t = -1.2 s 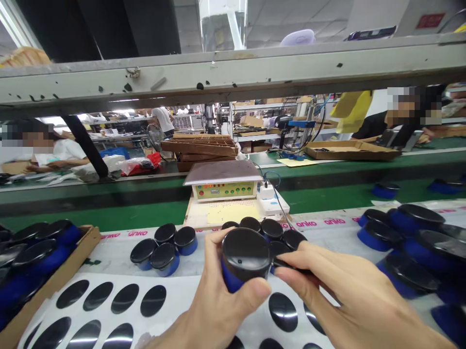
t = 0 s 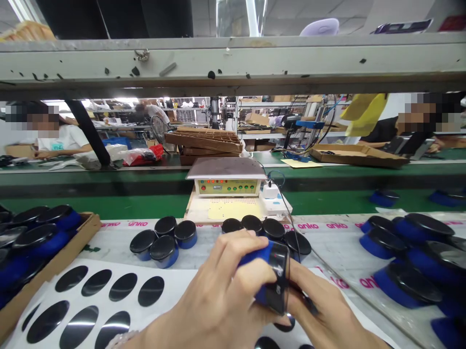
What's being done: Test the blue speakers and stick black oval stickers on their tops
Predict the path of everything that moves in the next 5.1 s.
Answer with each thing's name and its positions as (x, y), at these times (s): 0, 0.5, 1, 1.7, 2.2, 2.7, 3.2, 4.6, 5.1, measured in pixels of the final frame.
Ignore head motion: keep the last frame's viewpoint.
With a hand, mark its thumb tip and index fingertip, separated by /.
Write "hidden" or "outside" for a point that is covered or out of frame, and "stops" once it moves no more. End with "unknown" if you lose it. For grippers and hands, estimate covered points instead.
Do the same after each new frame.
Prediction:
blue speaker with black top: (267, 275) (221, 214) (247, 207) (243, 207) stops
blue speaker with black top: (273, 230) (273, 230) (273, 230) (253, 220) (238, 244) (209, 249) (184, 254) stops
blue speaker with black top: hidden (230, 256) (230, 256) (230, 256) (230, 256) (230, 256) (224, 257) (231, 238) (208, 234)
black test cable with plug: (306, 301) (300, 237) (280, 222) (265, 211) (259, 224) (257, 233) (255, 240) (237, 213) (275, 227)
left hand: (272, 292)/(276, 264) (230, 222)/(220, 199) (248, 216)/(245, 203) (250, 240)/(240, 205) (253, 262)/(246, 216) (213, 266)/(210, 234) (230, 274)/(225, 241) (241, 245)/(235, 211) (212, 242)/(210, 222)
right hand: (285, 287)/(280, 296) (301, 252)/(309, 268) (273, 225)/(280, 228) (252, 224)/(257, 214) (244, 230)/(250, 225) unknown

